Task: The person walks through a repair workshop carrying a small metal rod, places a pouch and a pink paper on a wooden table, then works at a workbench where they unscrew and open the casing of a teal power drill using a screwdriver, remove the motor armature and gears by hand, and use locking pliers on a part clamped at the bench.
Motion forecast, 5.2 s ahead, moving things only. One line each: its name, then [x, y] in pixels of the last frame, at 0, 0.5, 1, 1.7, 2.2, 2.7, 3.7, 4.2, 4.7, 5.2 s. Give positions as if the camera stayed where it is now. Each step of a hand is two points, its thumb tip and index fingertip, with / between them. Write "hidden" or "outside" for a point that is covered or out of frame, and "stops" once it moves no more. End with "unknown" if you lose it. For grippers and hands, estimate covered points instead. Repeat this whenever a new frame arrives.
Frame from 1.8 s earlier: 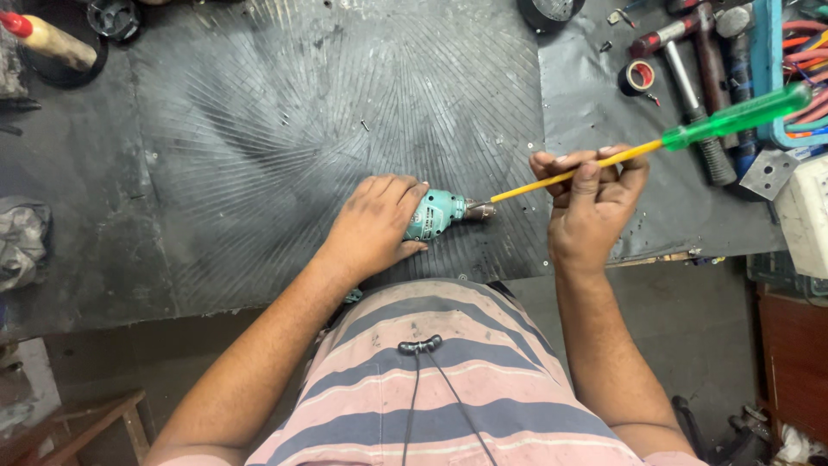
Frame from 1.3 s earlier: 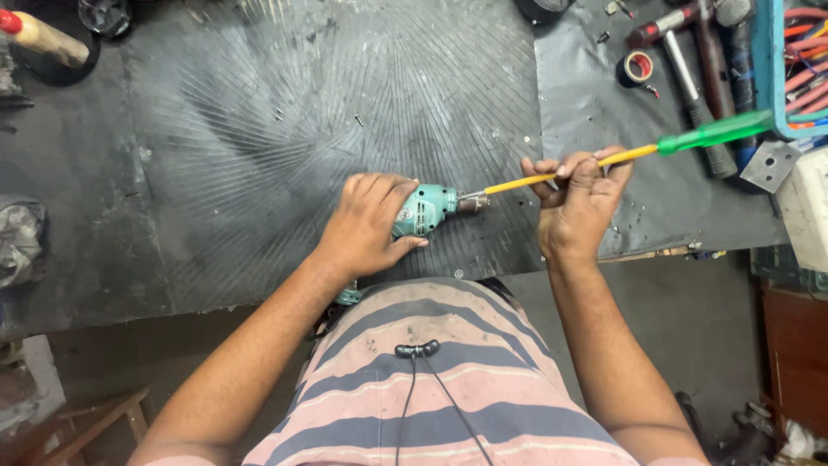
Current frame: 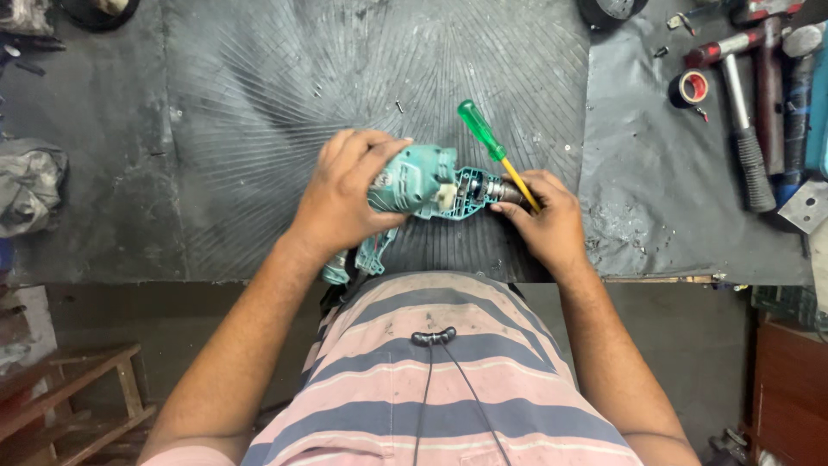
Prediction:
green and yellow screwdriver: [505, 162] [552, 149] [561, 148] stops
teal drill outer casing half: [399, 185] [326, 155] [303, 158] stops
teal drill housing with cord: [446, 202] [446, 202] [446, 202] [446, 202] [446, 202] [446, 202] [446, 202] [446, 202] [453, 196] [431, 185]
motor armature with white fan: [445, 195] [445, 195] [430, 188] [444, 224] [455, 237] [466, 275] [429, 180] [428, 190] [435, 194] [420, 178]
metal drill chuck with gear: [498, 190] [504, 195] [497, 193] [505, 193] [505, 193] [505, 193] [505, 197] [500, 194] [519, 178] [428, 259]
left hand: [401, 214]/[405, 146] [347, 189]/[317, 116] [410, 212]/[407, 173] [411, 234]/[418, 202] [406, 241]/[408, 221] [439, 300]/[432, 257] [409, 179]/[400, 158] [416, 196]/[405, 163] [433, 225]/[435, 172] [402, 286]/[403, 245]
right hand: [494, 209]/[507, 180] [560, 181]/[563, 161] [516, 194]/[518, 179] [462, 262]/[475, 206] [484, 266]/[488, 215] [497, 284]/[474, 228] [504, 227]/[520, 182] [496, 209]/[505, 185] [521, 196]/[522, 175] [440, 267]/[439, 235]

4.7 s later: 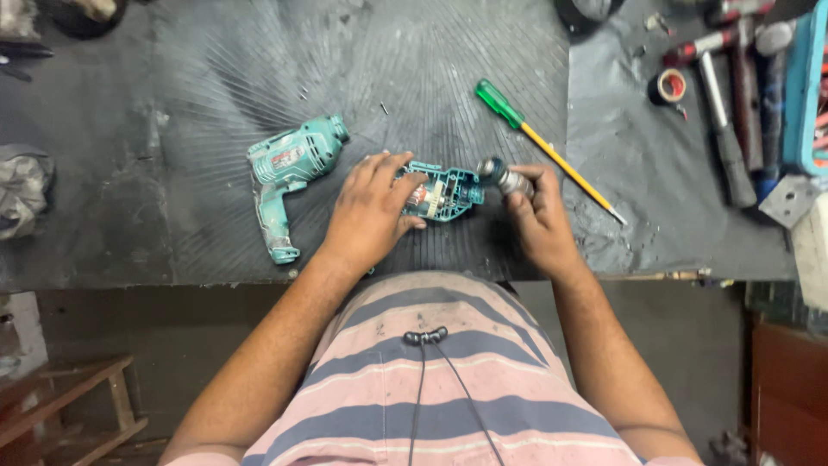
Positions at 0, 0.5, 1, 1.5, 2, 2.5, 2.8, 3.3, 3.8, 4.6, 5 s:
teal drill housing with cord: [437, 197] [417, 191] stops
motor armature with white fan: [422, 195] [404, 183] stops
metal drill chuck with gear: [506, 179] [414, 260] [217, 398] outside outside outside outside outside outside outside outside
left hand: [421, 227]/[421, 174] [389, 288]/[388, 245] [210, 427]/[176, 403] outside outside/[17, 354] outside outside outside/[7, 358] outside outside outside
right hand: [508, 196]/[509, 175] [428, 269]/[426, 236] [267, 378]/[247, 351] outside/[41, 432] outside outside outside outside outside outside outside

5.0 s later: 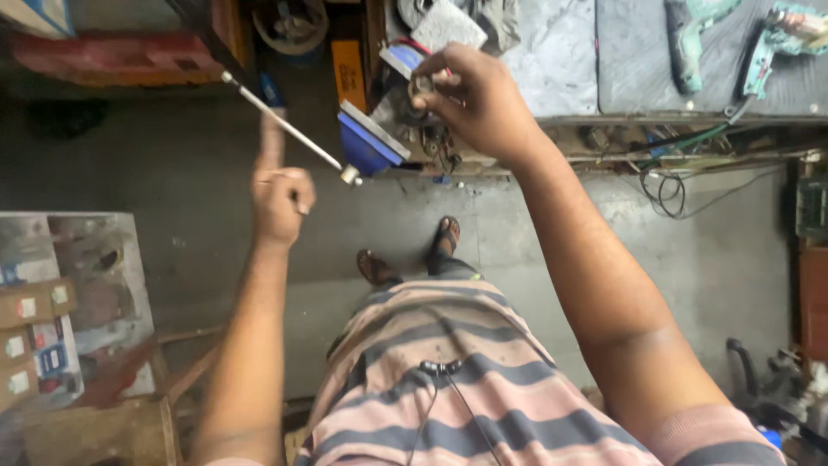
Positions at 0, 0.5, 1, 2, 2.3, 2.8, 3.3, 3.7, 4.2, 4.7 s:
steel vise handle: [288, 128] [289, 123] [307, 125] [402, 202] [291, 113] [402, 196] [403, 199] [291, 109] [396, 189] [394, 190]
left hand: [336, 195]/[339, 188] [298, 179]/[301, 155] [337, 189]/[340, 173] [392, 249]/[415, 211] [320, 171]/[333, 143] [365, 214]/[376, 214] [390, 243]/[412, 212] [251, 96]/[268, 66] [468, 237]/[450, 225] [440, 245]/[443, 235]
right hand: [419, 100]/[424, 72] [417, 98]/[422, 73] [414, 93]/[420, 72] [414, 96]/[425, 70] [413, 98]/[425, 71] [413, 103]/[427, 76] [410, 106]/[423, 77] [408, 109]/[424, 79] [407, 109]/[422, 80] [434, 153]/[451, 126]

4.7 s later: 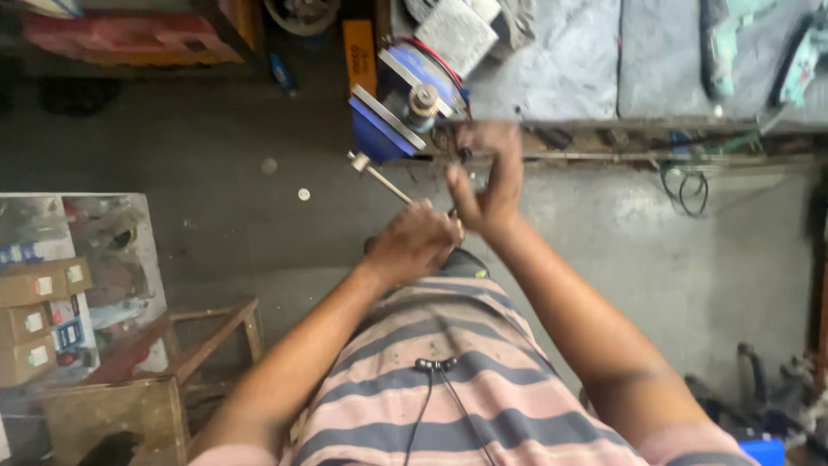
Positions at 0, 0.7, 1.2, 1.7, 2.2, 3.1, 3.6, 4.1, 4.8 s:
steel vise handle: [399, 192] [385, 168] stops
grey rag: [516, 22] [516, 22] [516, 22] [516, 22] [516, 22] [474, 5] [683, 3] [616, 14] [600, 15]
small metal rod: hidden [415, 193] [491, 194] [559, 195] [625, 172] [814, 97] outside outside outside
left hand: [444, 249]/[447, 239] [326, 354]/[324, 347] [355, 342]/[349, 335] [451, 225]/[449, 219] [621, 143]/[607, 143] [466, 33]/[459, 13] [658, 36]/[665, 15] [594, 41]/[602, 24] [591, 32]/[583, 35]
right hand: [439, 161]/[457, 134] [395, 194]/[408, 198] [398, 196]/[400, 193] [546, 199]/[542, 198] [605, 174]/[615, 181] [798, 86]/[807, 74] outside outside outside

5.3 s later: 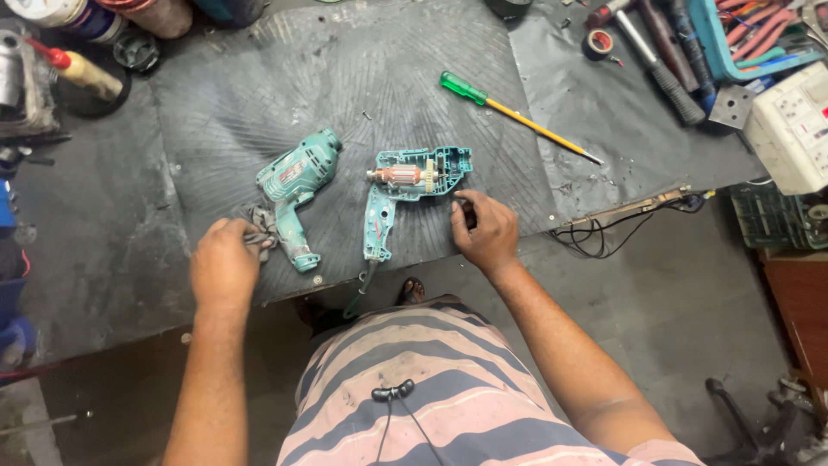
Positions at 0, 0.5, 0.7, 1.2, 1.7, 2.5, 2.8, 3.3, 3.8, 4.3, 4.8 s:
small metal rod: [468, 214] [464, 214] [466, 213] [467, 214] [466, 214] [465, 213] [466, 214] [466, 214] [472, 212] [488, 204] [688, 69]
left hand: [255, 241]/[253, 231] [264, 245]/[260, 232] [267, 246]/[268, 239] [290, 257]/[285, 247] [297, 259]/[289, 244] [299, 260]/[292, 247] [299, 260]/[293, 248] [299, 259]/[293, 248] [299, 247]/[282, 240] [376, 261]/[355, 226] [364, 303]/[355, 232]
right hand: [455, 204]/[458, 195] [456, 202]/[459, 192] [456, 202]/[459, 192] [456, 201]/[459, 192] [456, 201]/[459, 193] [455, 201]/[458, 194] [456, 202]/[458, 194] [455, 202]/[458, 194] [458, 202]/[469, 184] [469, 198]/[487, 176] [651, 74]/[677, 60]

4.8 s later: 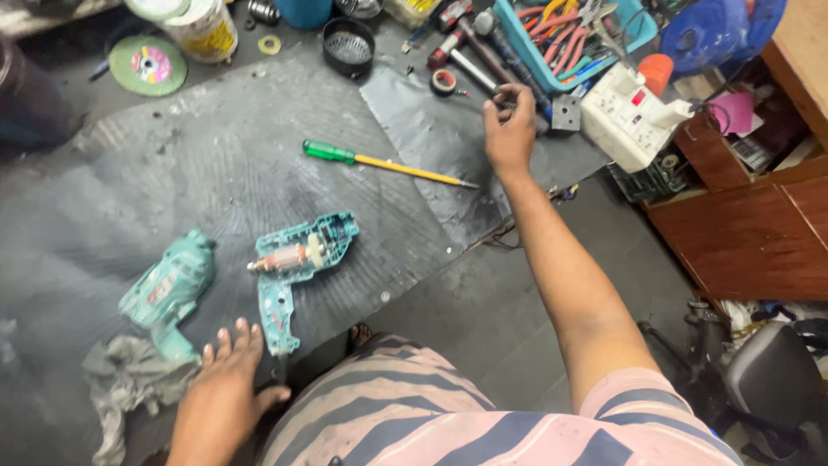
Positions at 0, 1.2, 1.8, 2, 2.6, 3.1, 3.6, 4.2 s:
silver locking pliers: hidden [609, 20] outside [548, 35] [166, 445] outside outside outside
small metal rod: [503, 106] hidden hidden hidden [359, 231] hidden hidden hidden
left hand: [284, 395]/[254, 324] [281, 401]/[261, 327] [278, 393]/[257, 322] [281, 390]/[255, 322] outside/[219, 428] outside outside outside
right hand: [487, 102]/[503, 87] [598, 27]/[610, 37] [679, 36]/[654, 56] [553, 131]/[533, 145] [270, 463]/[254, 420] outside outside outside

